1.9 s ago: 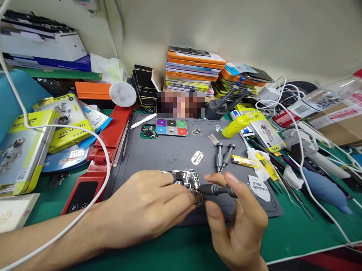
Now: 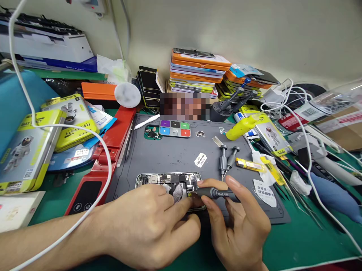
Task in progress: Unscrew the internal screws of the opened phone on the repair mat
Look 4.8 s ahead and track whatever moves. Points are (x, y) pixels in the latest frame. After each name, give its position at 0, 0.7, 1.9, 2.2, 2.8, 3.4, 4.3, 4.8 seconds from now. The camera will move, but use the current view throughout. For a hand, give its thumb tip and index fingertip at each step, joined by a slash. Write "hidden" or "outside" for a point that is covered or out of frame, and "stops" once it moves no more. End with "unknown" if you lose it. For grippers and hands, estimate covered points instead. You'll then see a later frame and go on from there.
gray precision screwdriver: (215, 193) (211, 195) (222, 194) (218, 193) (208, 190) (209, 192) (224, 194) (247, 205)
left hand: (189, 233)/(190, 221) (187, 230)/(191, 221) (188, 232)/(190, 221) (188, 230)/(190, 220) (187, 228)/(185, 224) (186, 227)/(188, 221) (194, 194)/(197, 200) (201, 189)/(198, 199)
right hand: (206, 195)/(219, 176) (203, 195)/(213, 182) (212, 197)/(233, 173) (209, 195)/(228, 170) (205, 202)/(225, 179) (219, 200)/(226, 183) (215, 196)/(239, 176) (235, 203)/(249, 179)

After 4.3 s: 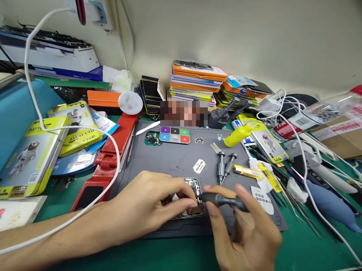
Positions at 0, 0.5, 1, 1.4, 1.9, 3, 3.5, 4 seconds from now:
gray precision screwdriver: (221, 200) (242, 211) (250, 211) (248, 207) (247, 206) (244, 203) (243, 203) (246, 205)
left hand: (192, 200)/(195, 206) (199, 195)/(196, 205) (200, 194)/(196, 206) (199, 200)/(198, 206) (201, 199)/(198, 206) (201, 204)/(202, 212) (203, 210)/(205, 218) (188, 229)/(197, 228)
right hand: (213, 202)/(234, 183) (231, 209)/(243, 185) (235, 207)/(278, 188) (238, 205)/(277, 184) (239, 205)/(277, 185) (240, 204)/(263, 178) (247, 202)/(258, 173) (225, 206)/(276, 195)

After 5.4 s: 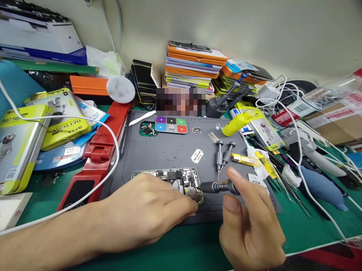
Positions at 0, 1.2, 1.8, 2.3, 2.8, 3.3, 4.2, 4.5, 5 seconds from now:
gray precision screwdriver: (217, 187) (243, 195) (246, 193) (243, 190) stops
left hand: (191, 207)/(198, 208) (190, 193)/(195, 197) (192, 195)/(196, 199) (194, 196)/(197, 200) (193, 195)/(197, 201) (195, 195)/(200, 201) (195, 196)/(202, 202) (196, 198)/(204, 204) (196, 198)/(202, 205)
right hand: (223, 192)/(238, 175) (227, 195)/(278, 175) (235, 193)/(278, 169) (237, 191)/(271, 164) (238, 192)/(270, 163) (240, 191)/(269, 167) (237, 189)/(266, 163) (239, 189)/(267, 163) (241, 189)/(266, 161)

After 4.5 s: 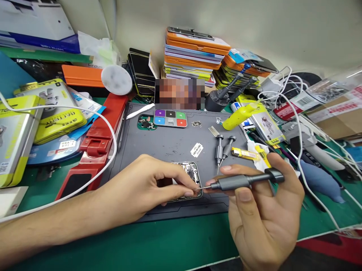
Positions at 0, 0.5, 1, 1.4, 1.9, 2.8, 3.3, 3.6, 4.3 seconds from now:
gray precision screwdriver: (244, 181) (243, 180) (244, 180) (241, 180) (240, 181) (219, 185) (212, 182) (209, 186) (209, 189)
left hand: (195, 191)/(203, 197) (195, 190)/(202, 198) (194, 187)/(206, 194) (194, 188)/(207, 196) (194, 193)/(207, 200) (185, 154)/(179, 179) (187, 161)/(178, 184) (188, 160)/(178, 184) (191, 160)/(165, 189)
right hand: (240, 182)/(270, 155) (241, 181)/(269, 154) (239, 181)/(265, 159) (240, 181)/(262, 156) (242, 181)/(258, 155) (205, 188)/(236, 168) (202, 188)/(229, 167) (222, 195)/(233, 180) (220, 194)/(230, 181)

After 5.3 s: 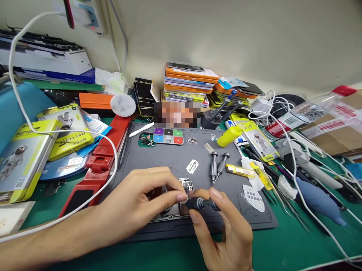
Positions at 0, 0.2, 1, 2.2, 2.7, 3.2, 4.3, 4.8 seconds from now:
gray precision screwdriver: (203, 203) (204, 202) (238, 191) (210, 163) (210, 162) (207, 162) (209, 164) (207, 166)
left hand: (186, 191)/(183, 203) (184, 184)/(182, 200) (180, 183)/(168, 197) (178, 180)/(183, 183) (178, 179)/(183, 182) (177, 180)/(183, 181) (180, 183)/(184, 186) (181, 189)/(184, 192)
right hand: (198, 209)/(213, 195) (199, 210)/(217, 191) (233, 194)/(267, 160) (213, 162)/(215, 140) (210, 163)/(214, 145) (208, 161)/(211, 146) (210, 164)/(210, 146) (209, 164)/(208, 146)

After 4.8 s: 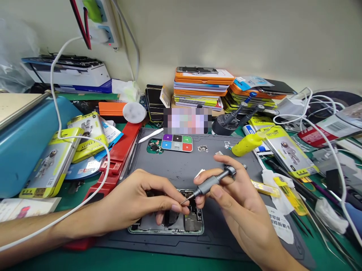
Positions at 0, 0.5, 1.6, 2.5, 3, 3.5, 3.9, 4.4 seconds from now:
gray precision screwdriver: (213, 182) (218, 175) (226, 175) (227, 181) (209, 188) (204, 193) (201, 193) (199, 196)
opened smartphone: (167, 212) (167, 212) (168, 193) stops
left hand: (183, 205)/(187, 209) (181, 199)/(190, 194) (174, 207)/(179, 191) (175, 208)/(188, 201) (175, 206)/(184, 205) (176, 210)/(184, 206) (176, 209)/(182, 207) (177, 208)/(187, 204)
right hand: (216, 181)/(216, 158) (224, 169)/(221, 150) (216, 179)/(242, 151) (216, 185)/(253, 160) (204, 196)/(217, 173) (201, 201)/(208, 178) (200, 201)/(204, 179) (214, 216)/(199, 183)

